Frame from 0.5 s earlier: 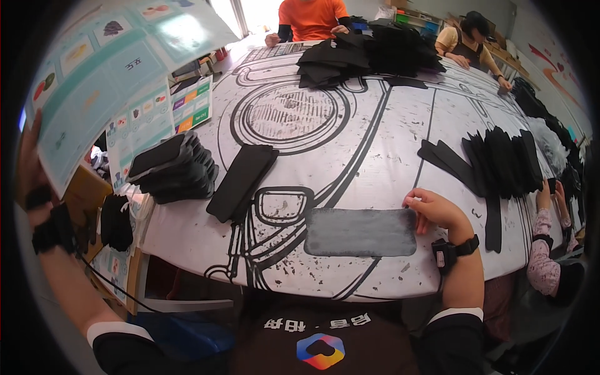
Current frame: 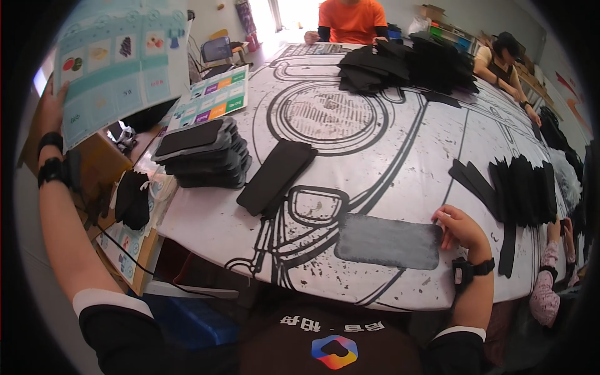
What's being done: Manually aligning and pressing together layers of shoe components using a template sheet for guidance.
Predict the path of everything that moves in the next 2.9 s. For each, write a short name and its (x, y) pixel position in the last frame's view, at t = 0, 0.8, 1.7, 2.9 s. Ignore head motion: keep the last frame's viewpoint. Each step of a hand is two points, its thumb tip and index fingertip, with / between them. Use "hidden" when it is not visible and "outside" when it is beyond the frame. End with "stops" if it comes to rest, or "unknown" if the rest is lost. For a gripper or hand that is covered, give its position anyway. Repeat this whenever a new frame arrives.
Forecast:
teal laminated picture sheet: (122, 67) (177, 65) (165, 50) (145, 85)
left hand: (68, 81)/(62, 74) (125, 93)/(118, 69) (164, 58)/(162, 49) (294, 173)/(286, 158)
right hand: (439, 214)/(435, 221) (440, 212)/(436, 221) (439, 214)/(436, 221) (469, 188)/(463, 189)

